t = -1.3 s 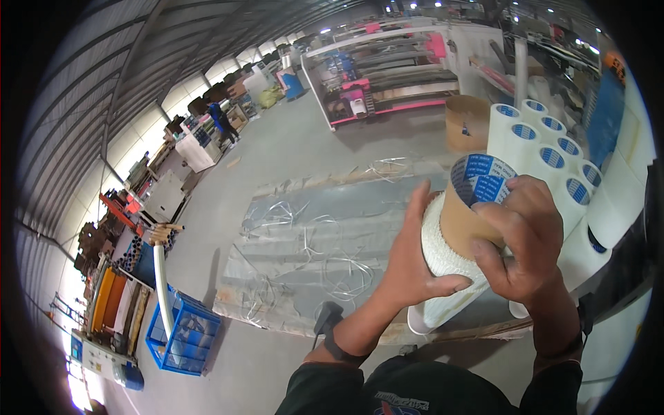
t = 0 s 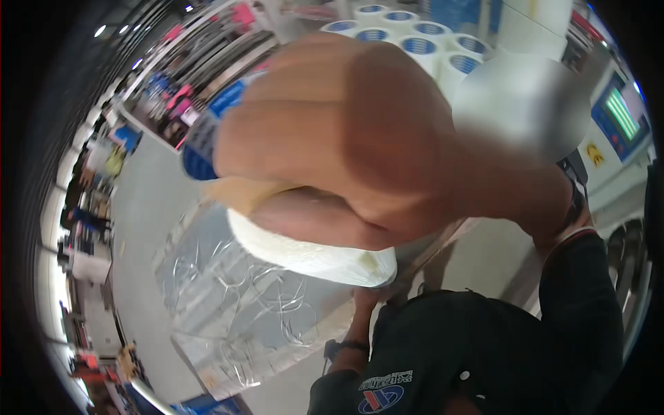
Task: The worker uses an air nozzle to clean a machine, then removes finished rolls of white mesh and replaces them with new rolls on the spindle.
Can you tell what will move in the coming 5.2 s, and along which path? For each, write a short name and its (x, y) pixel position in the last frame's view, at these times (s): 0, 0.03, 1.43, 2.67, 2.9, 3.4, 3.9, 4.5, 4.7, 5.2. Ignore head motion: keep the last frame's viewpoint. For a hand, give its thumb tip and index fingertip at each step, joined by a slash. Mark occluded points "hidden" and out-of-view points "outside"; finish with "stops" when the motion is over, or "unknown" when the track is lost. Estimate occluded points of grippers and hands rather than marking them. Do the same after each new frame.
cardboard core with narrow white mesh offcut: (244, 195) (252, 179) (515, 41) (589, 29) (619, 85) (619, 114) (509, 257) outside outside outside
white mesh tape roll: (303, 257) (304, 254) (513, 90) (504, 61) (517, 56) (525, 213) stops
stack of white mesh tape rolls: (359, 268) (360, 266) (495, 142) (511, 144) stops
left hand: (386, 287)/(375, 274) (386, 286)/(375, 272) (444, 159)/(409, 125) (493, 106)/(416, 34) (504, 104)/(426, 35) (485, 123)/(420, 72) (513, 313)/(482, 269) outside outside outside
right hand: (290, 193)/(281, 154) (292, 181)/(287, 141) (525, 56)/(535, 50) unknown

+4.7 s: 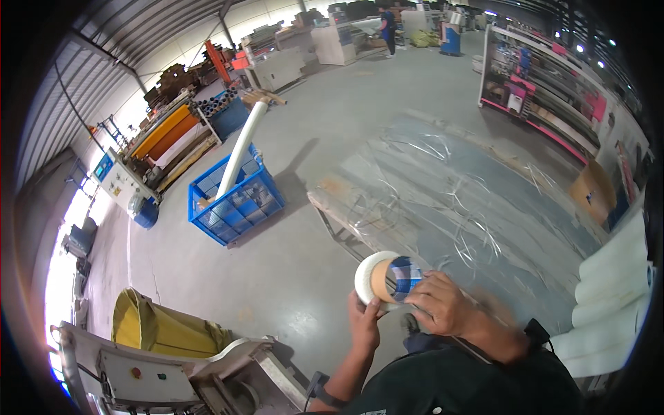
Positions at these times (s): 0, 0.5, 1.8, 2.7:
cardboard core with narrow white mesh offcut: (386, 278) (285, 262) hidden hidden
left hand: (376, 298)/(368, 286) (280, 276)/(279, 275) (325, 359)/(329, 364) outside
right hand: (417, 309)/(412, 299) (302, 243)/(288, 235) (195, 290)/(189, 295) outside

